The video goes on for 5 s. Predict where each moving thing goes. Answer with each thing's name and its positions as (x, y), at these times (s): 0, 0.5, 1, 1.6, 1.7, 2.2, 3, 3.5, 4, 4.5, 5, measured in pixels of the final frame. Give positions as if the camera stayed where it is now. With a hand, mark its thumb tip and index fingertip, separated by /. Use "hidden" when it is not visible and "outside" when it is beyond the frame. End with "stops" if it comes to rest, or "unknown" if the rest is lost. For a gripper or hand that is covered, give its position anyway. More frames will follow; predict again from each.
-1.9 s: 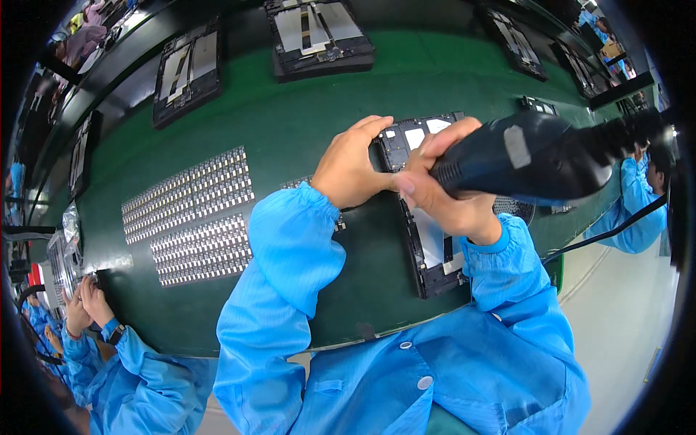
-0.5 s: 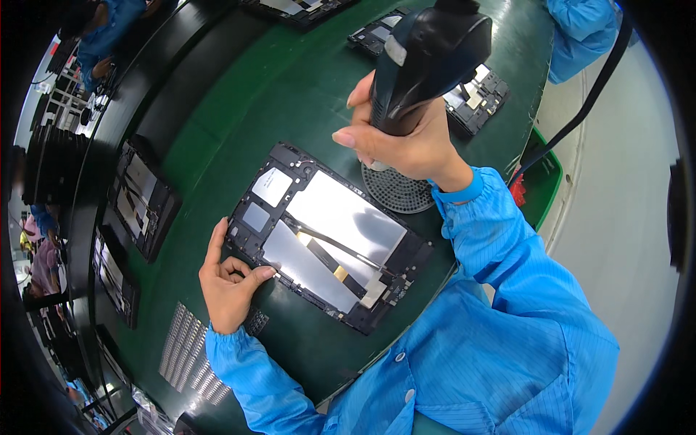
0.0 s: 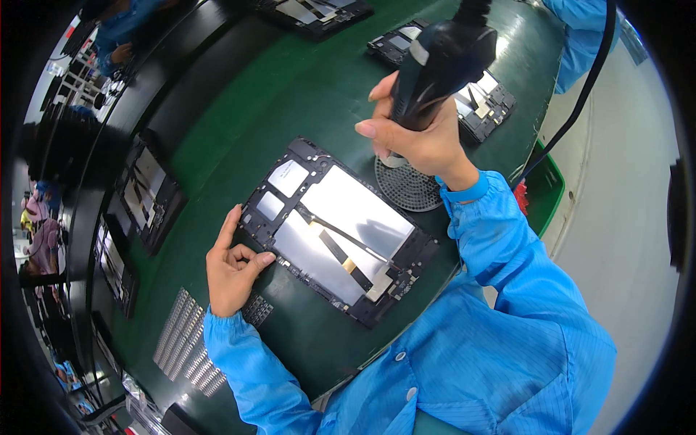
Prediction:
black electric screwdriver: (437, 74) (269, 161) (270, 166) (269, 174) (266, 176) (267, 169) (234, 154) (226, 171) (365, 114) (386, 125) (360, 164)
open tablet chassis: (335, 231) (335, 231) (335, 231) (335, 231) (335, 231) (335, 231) (335, 231) (335, 231) (335, 231) (225, 199) (164, 168)
open tablet chassis: (150, 192) (150, 192) (150, 192) (150, 192) (150, 192) (150, 192) (150, 192) (150, 192) (150, 192) (150, 192) (124, 245)
left hand: (270, 258)/(238, 208) (274, 248)/(244, 205) (273, 245)/(240, 212) (295, 251)/(287, 241) (295, 250)/(287, 240) (293, 248)/(287, 239) (268, 236)/(259, 233) (263, 240)/(255, 236) (335, 310)/(332, 300) (273, 254)/(257, 231) (145, 281)/(133, 263)
right hand: (364, 129)/(373, 96) (232, 264)/(207, 230) (235, 242)/(218, 202) (228, 250)/(209, 214) (226, 252)/(207, 212) (227, 248)/(208, 212) (215, 241)/(200, 209) (212, 257)/(196, 228) (318, 159)/(315, 100) (333, 217)/(323, 145) (316, 230)/(299, 170)

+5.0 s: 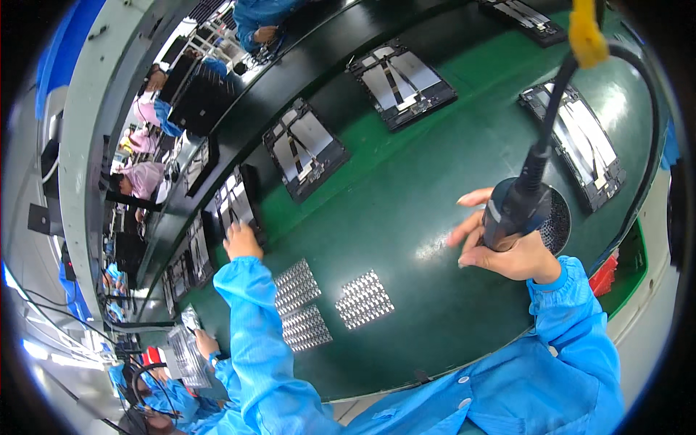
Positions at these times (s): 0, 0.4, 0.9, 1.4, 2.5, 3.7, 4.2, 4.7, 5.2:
black electric screwdriver: (515, 212) (500, 197) (499, 199) (575, 105) (584, 99) hidden hidden (569, 142) (582, 207)
open tablet chassis: (237, 207) (232, 208) (305, 238) (472, 237) (496, 237) (449, 266) stops
left hand: (251, 245)/(243, 226) (231, 246)/(223, 228) (248, 289)/(234, 277) (492, 341)/(491, 295) (450, 199)/(420, 180) (373, 286)/(357, 272) (372, 282)/(364, 273) (357, 288)/(353, 284) (392, 292)/(391, 284)
right hand: (463, 260)/(461, 199) (464, 247)/(467, 214) (475, 241)/(480, 204) (532, 141)/(539, 115) (547, 130)/(552, 110) unknown

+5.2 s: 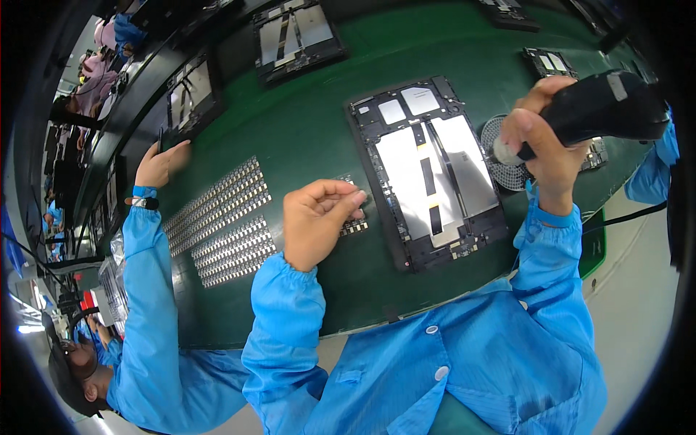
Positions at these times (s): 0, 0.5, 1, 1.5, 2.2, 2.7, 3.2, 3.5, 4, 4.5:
black electric screwdriver: (587, 112) (558, 95) (468, 49) (441, 57) (419, 64) (461, 57) (581, 99) (569, 89) (568, 90) (417, 39)
small metal bracket: (362, 196) (379, 159) (377, 158) hidden hidden (373, 163) stops
left hand: (359, 194)/(357, 186) (372, 161)/(369, 160) (376, 165)/(364, 160) (378, 164)/(366, 160) (373, 161)/(368, 158) (377, 163)/(366, 159) (365, 163)/(353, 161) (361, 164)/(350, 162) (354, 167)/(347, 171) (366, 167)/(362, 174)
right hand: (519, 115)/(539, 80) (438, 128)/(465, 75) (351, 131)/(363, 81) (341, 131)/(347, 87) (332, 143)/(334, 104) (360, 126)/(368, 74) (519, 98)/(537, 83) (499, 101)/(517, 81) (501, 99)/(517, 81) (330, 125)/(333, 84)

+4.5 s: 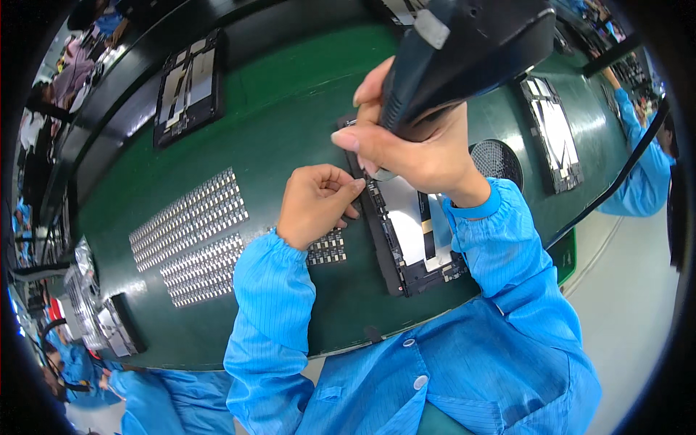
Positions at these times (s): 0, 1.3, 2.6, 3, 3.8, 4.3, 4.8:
black electric screwdriver: (457, 63) (565, 140) (516, 171) (524, 161) (569, 142) (573, 138) (578, 141)
open tablet chassis: (400, 11) (400, 11) (373, 26) (368, 15) (416, 187) stops
left hand: (361, 184)/(355, 190) (336, 196)/(324, 201) (355, 71)/(372, 46) (337, 55)/(342, 28) (299, 241)/(295, 218) (310, 239)/(293, 218) (312, 236)/(299, 225)
right hand: (350, 138)/(362, 94) (492, 137)/(512, 95) (469, 216)/(472, 143) (487, 187)/(495, 147) (533, 146)/(540, 114) (535, 141)/(543, 112) (533, 149)/(541, 116)

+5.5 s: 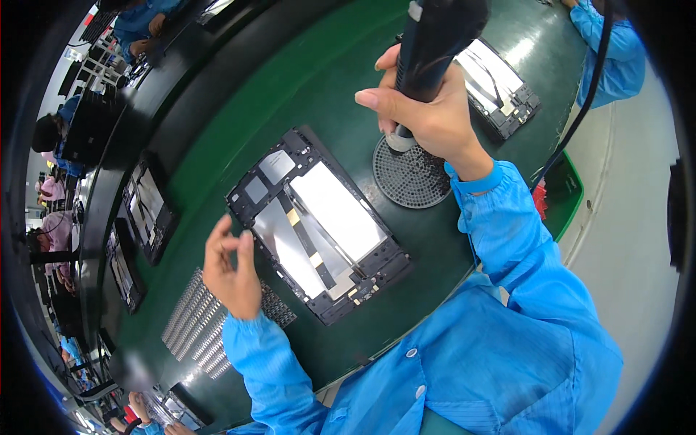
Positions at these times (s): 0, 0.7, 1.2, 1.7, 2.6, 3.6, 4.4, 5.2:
black electric screwdriver: (433, 49) (406, 46) (429, 64) (407, 102) (219, 187) (192, 223) (429, 52) (386, 63)
small metal bracket: hidden hidden (265, 276) (270, 252) (274, 249) hidden (270, 256) (270, 256)
left hand: (242, 235)/(238, 241) (234, 193)/(228, 198) (258, 273)/(255, 268) (269, 254)/(267, 251) (274, 251)/(272, 252) (269, 249)/(270, 249) (266, 255)/(264, 259) (259, 262)/(262, 260)
right hand: (363, 99)/(381, 70) (342, 101)/(357, 73) (360, 99)/(370, 61) (331, 154)/(340, 95) (215, 260)/(196, 226) (208, 286)/(188, 265) (351, 108)/(367, 72) (319, 127)/(331, 96)

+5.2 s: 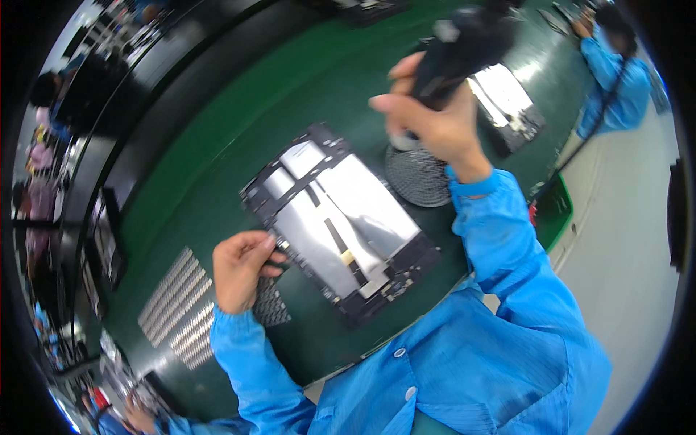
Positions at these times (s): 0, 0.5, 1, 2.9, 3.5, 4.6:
black electric screwdriver: (457, 60) (251, 122) (236, 134) (431, 145) (424, 157) (419, 131)
left hand: (272, 240)/(273, 238) (281, 234)/(287, 233) (281, 232)/(289, 234) (252, 301)/(239, 286) (254, 291)/(246, 285) (317, 280)/(313, 274)
right hand: (382, 101)/(398, 76) (215, 235)/(197, 193) (212, 234)/(201, 200) (353, 216)/(355, 168) (355, 213)/(363, 168) (395, 125)/(397, 99)

